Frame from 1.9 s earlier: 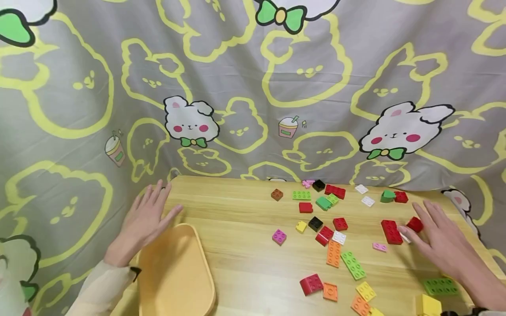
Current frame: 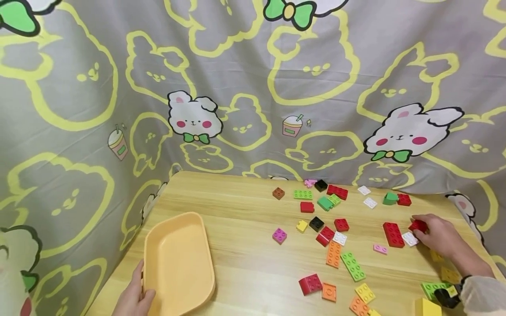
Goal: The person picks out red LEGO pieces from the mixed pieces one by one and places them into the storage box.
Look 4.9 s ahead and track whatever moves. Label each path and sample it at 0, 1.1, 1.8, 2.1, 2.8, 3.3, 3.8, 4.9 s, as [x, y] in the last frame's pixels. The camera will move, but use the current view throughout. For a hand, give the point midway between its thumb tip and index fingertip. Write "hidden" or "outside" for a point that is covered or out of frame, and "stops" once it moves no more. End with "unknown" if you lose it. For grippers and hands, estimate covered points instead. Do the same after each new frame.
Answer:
light orange plastic storage box: [179, 262] [212, 217] [235, 204] [240, 202] stops
small square red brick: [417, 226] [401, 211] [340, 200] [312, 194] [255, 200] [237, 212] [230, 220] [232, 223]
left hand: [144, 277] [186, 219] [211, 202] [217, 200] stops
right hand: [417, 228] [398, 215] [336, 203] [307, 196] [250, 202] [233, 214] [228, 224] [268, 217]

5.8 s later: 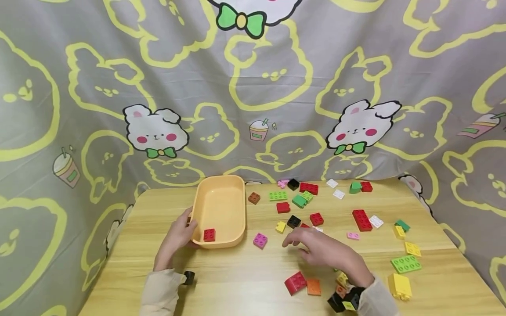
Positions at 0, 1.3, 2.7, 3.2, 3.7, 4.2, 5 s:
red brick with curved end: [296, 283] [289, 276] [236, 229] [228, 224] [222, 229] [222, 234] [225, 235]
right hand: [292, 254] [291, 284] [231, 234] [224, 228] [221, 234] [224, 234] [220, 227]

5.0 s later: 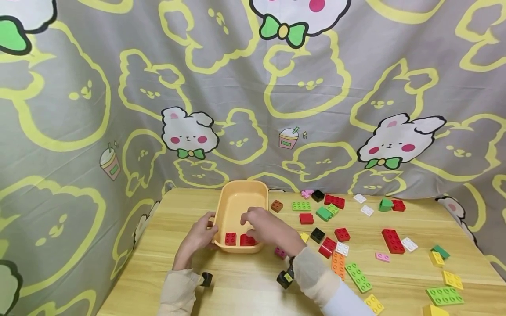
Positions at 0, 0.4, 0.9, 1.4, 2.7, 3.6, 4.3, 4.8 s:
long red 2x4 brick: [393, 241] [393, 241] [393, 241] [393, 241] [392, 240] [389, 234] [362, 216] [336, 215]
right hand: [244, 231] [263, 229] [301, 226] [338, 210] [391, 233] [389, 232] [359, 215] [331, 213]

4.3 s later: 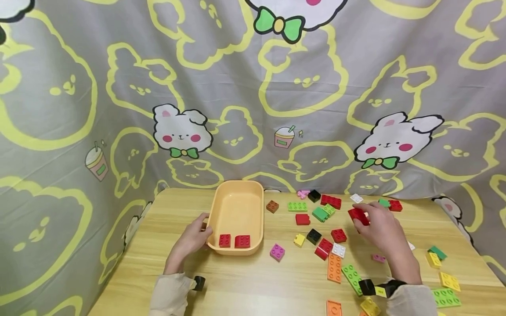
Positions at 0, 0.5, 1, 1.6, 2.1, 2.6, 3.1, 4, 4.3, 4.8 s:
long red 2x4 brick: [359, 217] [333, 216] [288, 215] [243, 215] [229, 218] [225, 227] [224, 227] [230, 227] stops
right hand: [357, 216] [328, 214] [281, 214] [240, 216] [228, 223] [226, 227] [225, 227] [266, 218] [289, 223] [315, 229]

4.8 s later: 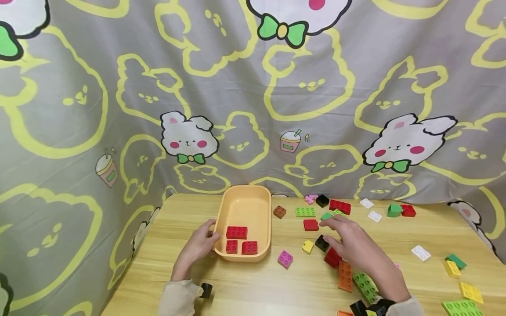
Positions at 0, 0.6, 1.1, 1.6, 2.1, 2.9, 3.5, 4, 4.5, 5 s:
red arched brick: [333, 257] [332, 255] [329, 254] [329, 254] [328, 255] [322, 250] [283, 229] [255, 219] [254, 229] [253, 233]
right hand: [323, 235] [331, 255] [327, 261] [328, 264] [328, 264] [319, 258] [279, 235] [254, 224] [255, 231] [254, 232]

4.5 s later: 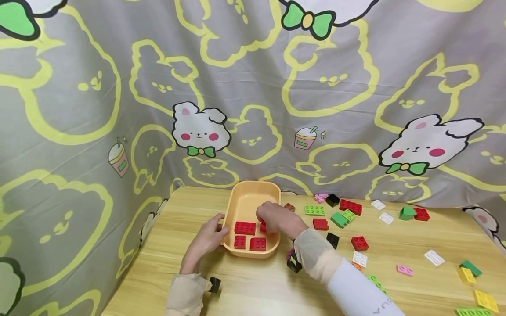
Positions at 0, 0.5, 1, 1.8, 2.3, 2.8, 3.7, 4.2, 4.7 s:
small red brick: [320, 224] [320, 224] [320, 224] [320, 224] [318, 224] [319, 224] [307, 212] [279, 207] [252, 204]
right hand: [265, 229] [264, 229] [263, 221] [308, 219] [317, 227] [318, 227] [303, 216] [274, 211] [250, 209]

